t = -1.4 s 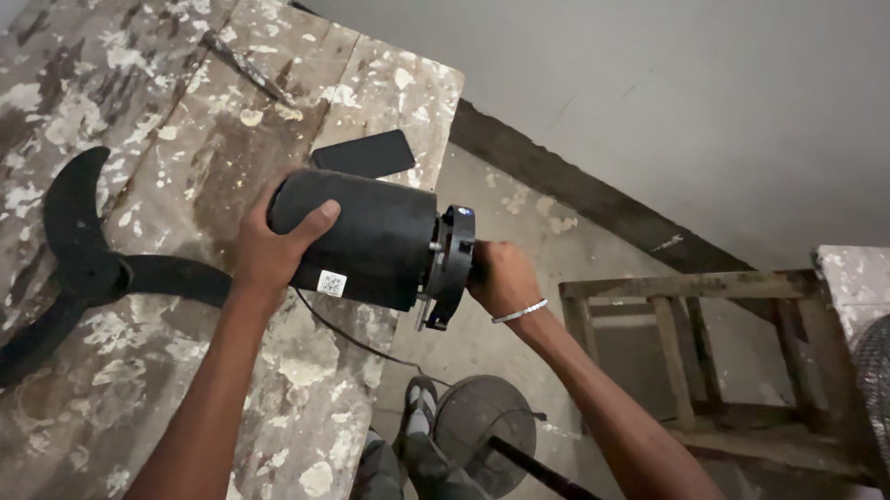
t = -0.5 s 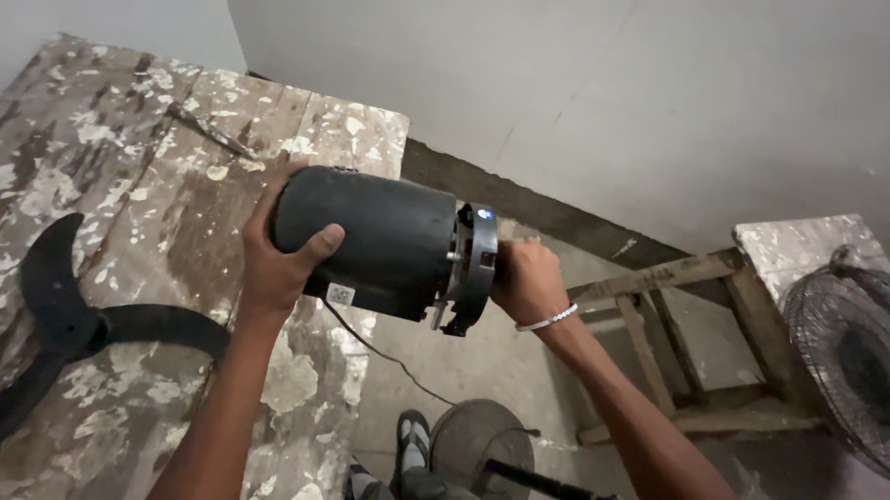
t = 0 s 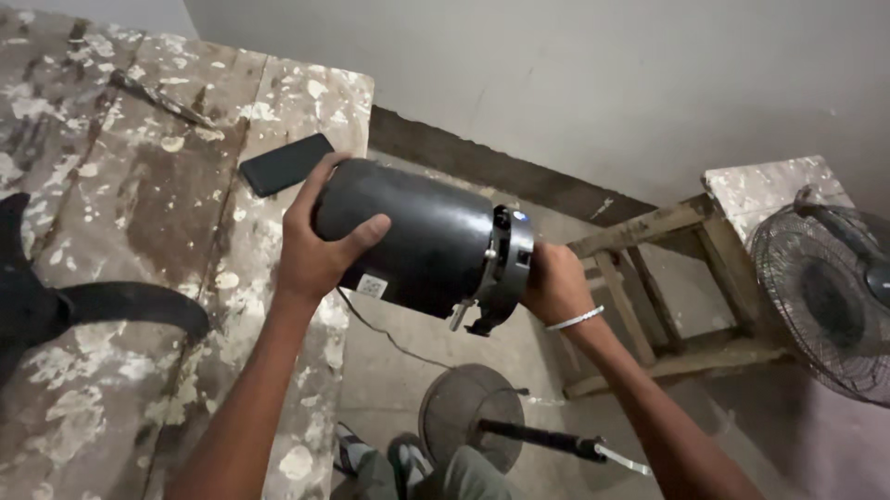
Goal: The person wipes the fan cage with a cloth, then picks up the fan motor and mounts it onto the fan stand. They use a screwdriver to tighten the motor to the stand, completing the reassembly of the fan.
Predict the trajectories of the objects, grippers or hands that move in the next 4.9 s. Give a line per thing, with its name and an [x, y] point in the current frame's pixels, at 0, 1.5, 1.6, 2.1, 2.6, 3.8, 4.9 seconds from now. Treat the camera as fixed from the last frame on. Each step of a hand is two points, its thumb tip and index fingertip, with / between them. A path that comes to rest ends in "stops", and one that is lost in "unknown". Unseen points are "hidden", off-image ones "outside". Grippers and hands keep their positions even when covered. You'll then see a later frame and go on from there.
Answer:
black cylindrical motor cover: [406, 236] [756, 411] [761, 416] [749, 439] [779, 473] [738, 458] [613, 397]
fan motor with black front ring and shaft: [506, 271] [767, 466] [767, 473] outside outside outside [614, 469]
left hand: [389, 221]/[352, 156] [750, 404]/[732, 310] [749, 409]/[735, 313] [737, 423]/[724, 334] [755, 464]/[750, 362] [714, 444]/[735, 364] [547, 392]/[542, 375]
right hand: [505, 272]/[519, 262] [744, 460]/[750, 438] [745, 468]/[751, 447] outside/[750, 491] outside outside [601, 473]/[611, 474]

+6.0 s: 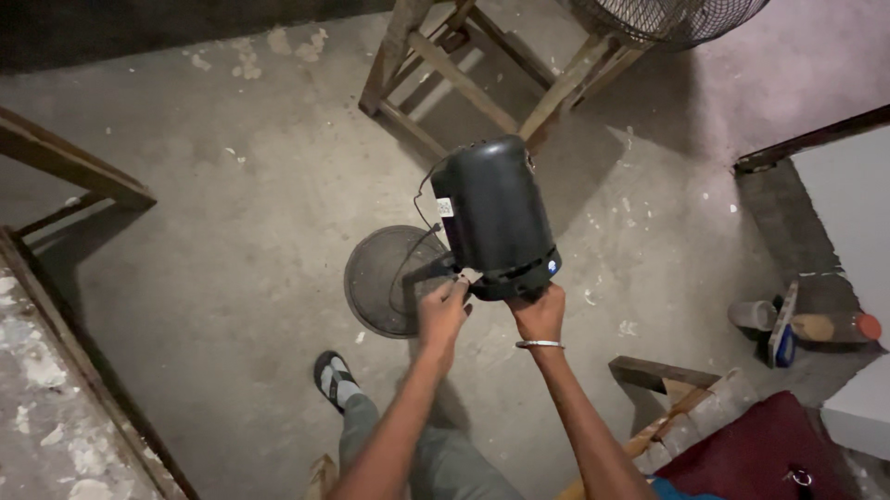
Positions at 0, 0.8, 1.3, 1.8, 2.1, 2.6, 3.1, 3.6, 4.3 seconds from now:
black cylindrical motor cover: [494, 206] [478, 206] [468, 200] [481, 190] [471, 201] [472, 199] [480, 195] [475, 186] [493, 185]
fan motor with black front ring and shaft: [516, 279] [508, 277] [503, 269] [505, 262] [495, 269] [492, 269] [484, 271] [469, 261] [467, 265]
left hand: [462, 283]/[473, 287] [470, 275]/[476, 279] [524, 217]/[411, 203] [524, 222]/[432, 193] [513, 228]/[424, 204] [510, 230]/[426, 205] [511, 228]/[442, 194] [501, 221]/[442, 193] [513, 214]/[451, 185]
right hand: [501, 288]/[511, 282] [490, 289]/[501, 278] [485, 291]/[497, 291] [496, 284]/[496, 276] [489, 290]/[492, 284] [494, 295]/[488, 292] [483, 296]/[481, 285] [472, 298]/[475, 295] [453, 291]/[461, 289]

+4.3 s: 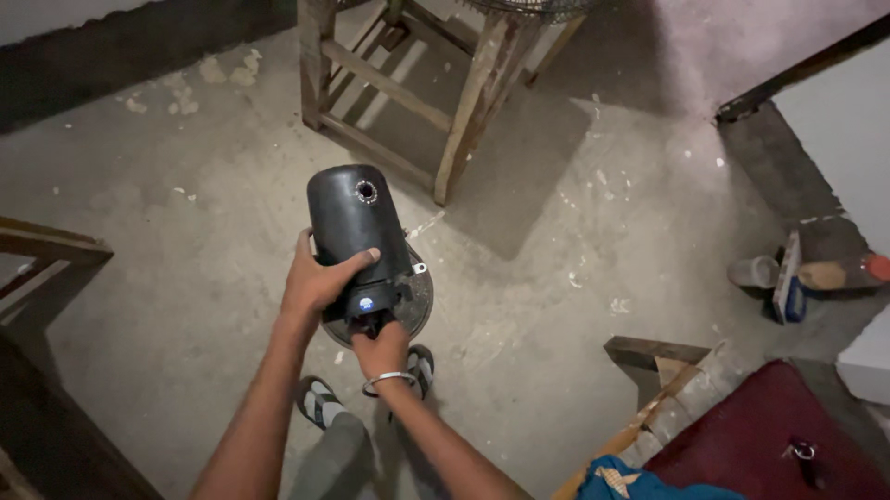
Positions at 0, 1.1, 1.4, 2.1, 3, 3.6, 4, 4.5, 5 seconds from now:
black cylindrical motor cover: [357, 224] [356, 209] [346, 195] [336, 194] [356, 245] [349, 261] [343, 259] [339, 254] [334, 248]
fan motor with black front ring and shaft: [370, 299] [373, 289] [367, 290] [367, 290] [367, 290] [365, 337] [363, 336] [362, 331] [358, 327]
left hand: [373, 254]/[319, 227] [367, 229]/[342, 206] [351, 209]/[345, 206] [328, 198]/[350, 229] [354, 276]/[327, 243] [327, 286]/[305, 263] [327, 284]/[314, 265] [323, 283]/[315, 266] [315, 284]/[314, 268]
right hand: [355, 329]/[367, 324] [448, 250]/[447, 253] [390, 217]/[388, 215] [370, 206]/[375, 214] [391, 286]/[401, 232] [386, 298]/[403, 244] [380, 349]/[404, 250] [382, 338]/[393, 231] [362, 322]/[385, 232]

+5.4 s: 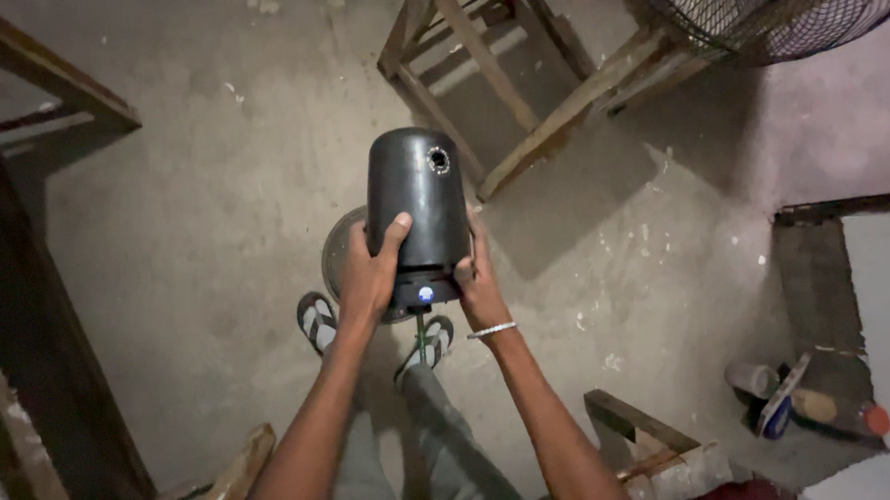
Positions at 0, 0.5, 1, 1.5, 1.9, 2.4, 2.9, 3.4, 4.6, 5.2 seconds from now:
black cylindrical motor cover: [417, 200] [414, 202] [406, 186] [402, 192] [397, 193] [395, 197] [394, 198] [393, 203] [392, 199] [392, 194]
left hand: [402, 220]/[383, 223] [399, 223]/[378, 226] [391, 218]/[365, 216] [389, 209]/[371, 225] [377, 216]/[346, 192] [372, 222]/[353, 193] [373, 218]/[368, 206] [382, 217]/[361, 203] [393, 208]/[370, 205] [394, 206]/[357, 204]
right hand: [466, 267]/[468, 209] [478, 230]/[462, 207] [461, 197]/[459, 196] [443, 215]/[440, 172] [444, 215]/[446, 179] [440, 220]/[444, 179] [435, 225]/[444, 175] [441, 221]/[441, 176] [421, 212]/[427, 167] [426, 209]/[436, 175]

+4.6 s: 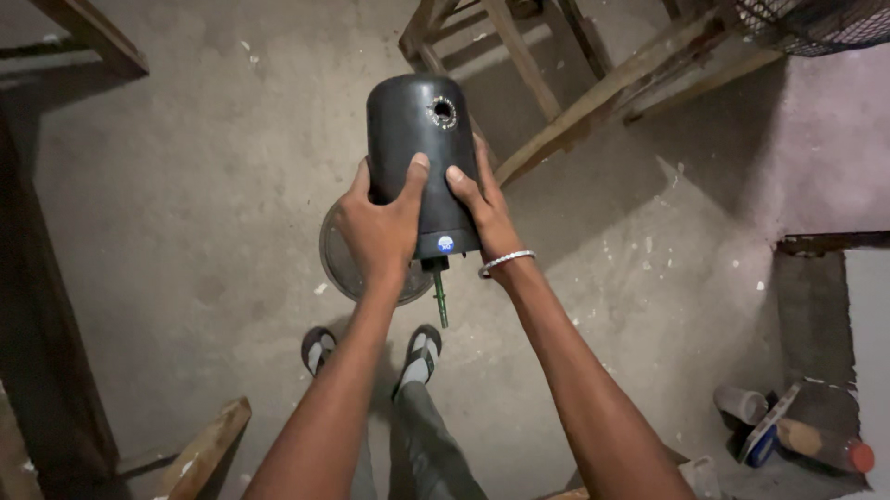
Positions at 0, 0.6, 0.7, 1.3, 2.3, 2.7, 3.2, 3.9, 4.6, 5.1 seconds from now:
black cylindrical motor cover: [421, 153] [420, 150] [419, 150] [426, 149] [437, 140] [440, 139] [436, 141] [432, 140] [434, 142] [434, 148]
fan motor with black front ring and shaft: [439, 243] [438, 242] [437, 241] [432, 240] [446, 227] [446, 229] [439, 229] [436, 225] [449, 226] [450, 229]
left hand: [423, 159]/[395, 156] [424, 160]/[379, 154] [423, 160]/[374, 150] [476, 208]/[414, 80] [437, 244]/[436, 67] [434, 247]/[442, 67] [428, 242]/[437, 67] [419, 242]/[432, 72] [440, 239]/[436, 85] [447, 249]/[413, 70]
right hand: [453, 172]/[462, 129] [457, 171]/[468, 143] [456, 170]/[467, 142] [453, 166]/[460, 134] [491, 162]/[467, 138] [479, 184]/[469, 143] [469, 184]/[469, 142] [467, 185]/[467, 142] [436, 82]/[435, 51] [442, 56]/[429, 71]

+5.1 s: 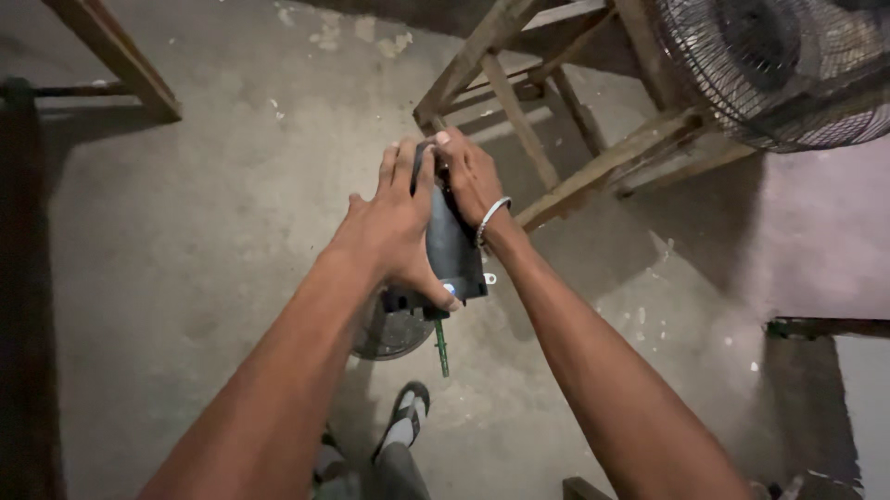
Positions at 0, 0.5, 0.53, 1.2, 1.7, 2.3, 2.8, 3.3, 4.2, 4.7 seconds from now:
fan motor with black front ring and shaft: [448, 292] [442, 295] [442, 296] [463, 295] [469, 295] [476, 293] [478, 280] stops
left hand: [444, 311]/[419, 153] [430, 312]/[416, 168] [432, 316]/[417, 175] [455, 217]/[369, 198] [472, 238]/[374, 200] [482, 234]/[377, 191] [472, 224]/[376, 183] [475, 222]/[380, 190] [473, 224]/[373, 194] [473, 224]/[374, 200]
right hand: [445, 141]/[433, 151] [441, 139]/[436, 150] [441, 140]/[434, 151] [434, 130]/[435, 146] [417, 125]/[427, 150] [402, 94]/[412, 98] [385, 82]/[400, 81] [372, 83]/[395, 76] [412, 155]/[401, 154] [403, 161]/[406, 161]

